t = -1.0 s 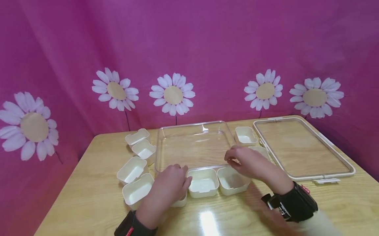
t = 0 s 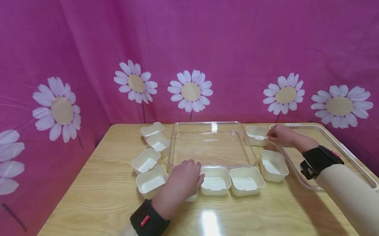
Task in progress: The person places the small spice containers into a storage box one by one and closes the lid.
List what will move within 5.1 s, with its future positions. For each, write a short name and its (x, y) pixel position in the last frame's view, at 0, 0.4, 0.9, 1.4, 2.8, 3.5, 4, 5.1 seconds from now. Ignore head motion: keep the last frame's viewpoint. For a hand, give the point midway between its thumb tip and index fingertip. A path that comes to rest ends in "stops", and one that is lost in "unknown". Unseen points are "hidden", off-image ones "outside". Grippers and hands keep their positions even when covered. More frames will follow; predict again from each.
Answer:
small cream spice container: (257, 135) (261, 138) (260, 137) (263, 129) (197, 132) (199, 133) (196, 133) hidden
left hand: (202, 172) (201, 172) (190, 169) (183, 165) (181, 164) (183, 165) stops
right hand: (266, 138) (268, 142) (267, 143) (271, 135) (208, 134) stops

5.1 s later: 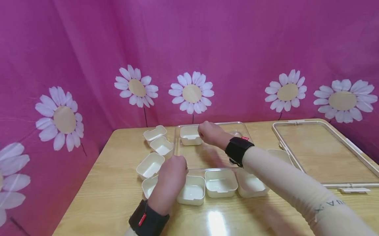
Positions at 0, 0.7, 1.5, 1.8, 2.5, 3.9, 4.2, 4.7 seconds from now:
small cream spice container: (281, 157) (281, 157) (281, 157) (281, 157) (288, 167) (285, 156) (283, 155) (283, 151)

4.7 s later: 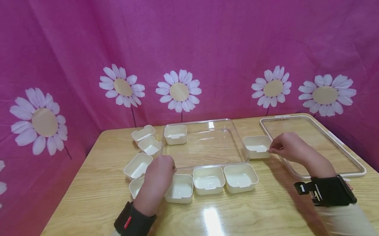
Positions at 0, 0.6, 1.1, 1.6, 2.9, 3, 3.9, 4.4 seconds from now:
small cream spice container: (258, 147) (254, 133) (226, 134) (204, 135) (197, 134) stops
right hand: (268, 150) (265, 138) (238, 138) (216, 137) (210, 134) stops

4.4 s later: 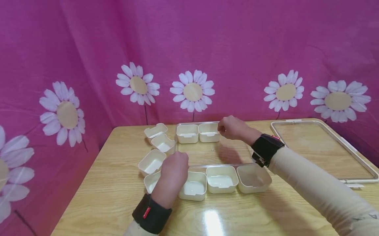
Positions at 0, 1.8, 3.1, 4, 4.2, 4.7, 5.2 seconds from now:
small cream spice container: (253, 178) (258, 179) (256, 181) (255, 173) (249, 160) (246, 148) (237, 146)
right hand: (222, 132) (268, 173) (268, 180) (270, 174) (265, 165) (259, 150) (250, 148)

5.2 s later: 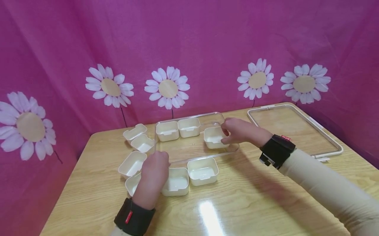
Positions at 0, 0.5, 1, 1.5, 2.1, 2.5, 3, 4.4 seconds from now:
small cream spice container: (216, 138) (212, 137) (211, 133) (213, 129) (209, 125) (208, 124) (205, 123) (215, 121)
right hand: (226, 138) (223, 137) (222, 134) (222, 131) (223, 127) (221, 126) (219, 126) (217, 177)

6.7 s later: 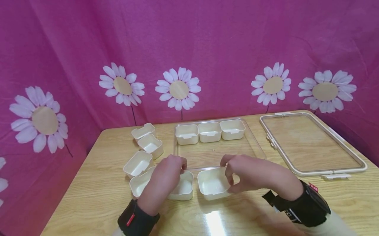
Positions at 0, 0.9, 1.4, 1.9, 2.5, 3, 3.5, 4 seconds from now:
small cream spice container: (214, 184) (210, 149) (196, 148) (192, 151) (190, 150) stops
left hand: (184, 170) (181, 164) stops
right hand: (232, 186) (224, 156) (210, 151) (204, 153) (202, 152) (201, 150) stops

